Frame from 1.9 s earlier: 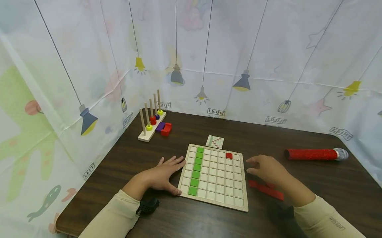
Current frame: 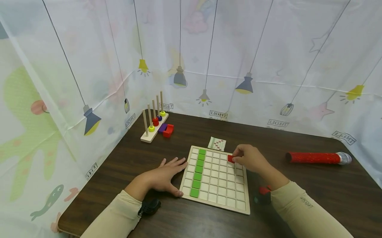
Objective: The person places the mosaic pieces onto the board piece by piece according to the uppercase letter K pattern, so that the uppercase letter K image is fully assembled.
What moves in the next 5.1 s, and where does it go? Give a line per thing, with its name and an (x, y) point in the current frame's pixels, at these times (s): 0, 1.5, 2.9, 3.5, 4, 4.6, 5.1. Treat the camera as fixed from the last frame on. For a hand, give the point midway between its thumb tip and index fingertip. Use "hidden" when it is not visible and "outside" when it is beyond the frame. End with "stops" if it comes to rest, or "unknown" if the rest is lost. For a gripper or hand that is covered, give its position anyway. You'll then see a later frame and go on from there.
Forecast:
red square mosaic tile: (231, 159) (223, 162) stops
red square mosaic tile: hidden hidden (270, 178) (259, 164) (223, 161) (214, 166) (214, 166)
right hand: (239, 157) (236, 160) (276, 177) (265, 163) (232, 159) (222, 163) (221, 166)

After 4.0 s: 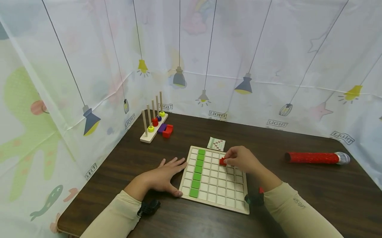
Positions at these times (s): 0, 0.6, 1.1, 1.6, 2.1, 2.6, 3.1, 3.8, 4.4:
red square mosaic tile: (222, 161) (214, 166) stops
red square mosaic tile: hidden hidden hidden hidden hidden hidden (270, 182) (226, 166) (206, 170)
right hand: (231, 159) (222, 163) (220, 166) (224, 165) (247, 169) (274, 181) (276, 180) (234, 164) (214, 168)

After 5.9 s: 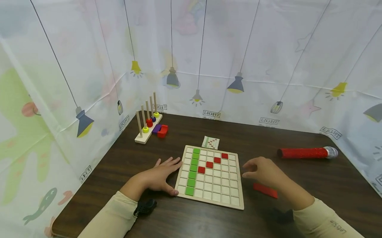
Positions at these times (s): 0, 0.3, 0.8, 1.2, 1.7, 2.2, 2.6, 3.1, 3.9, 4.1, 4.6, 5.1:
red square mosaic tile: (257, 187) (257, 187) (256, 185) (252, 175) (227, 172) (210, 176) stops
red square mosaic tile: (265, 190) (265, 190) (265, 190) (265, 190) (265, 190) (265, 190) (265, 190) (265, 190) (265, 190) (265, 190) (265, 190) (256, 181)
right hand: (248, 171) (258, 180) (263, 184) (258, 174) (236, 170) (219, 174) (216, 176) (220, 174) (248, 175) (258, 177) (269, 187) (261, 178)

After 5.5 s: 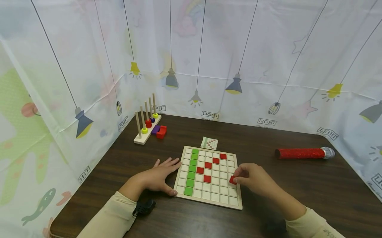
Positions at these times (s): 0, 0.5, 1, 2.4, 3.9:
red square mosaic tile: (233, 180) (215, 186) stops
red square mosaic tile: (272, 193) (272, 193) (272, 193) (271, 193) (225, 194)
right hand: (239, 177) (222, 182) (220, 187) (272, 191) (230, 191)

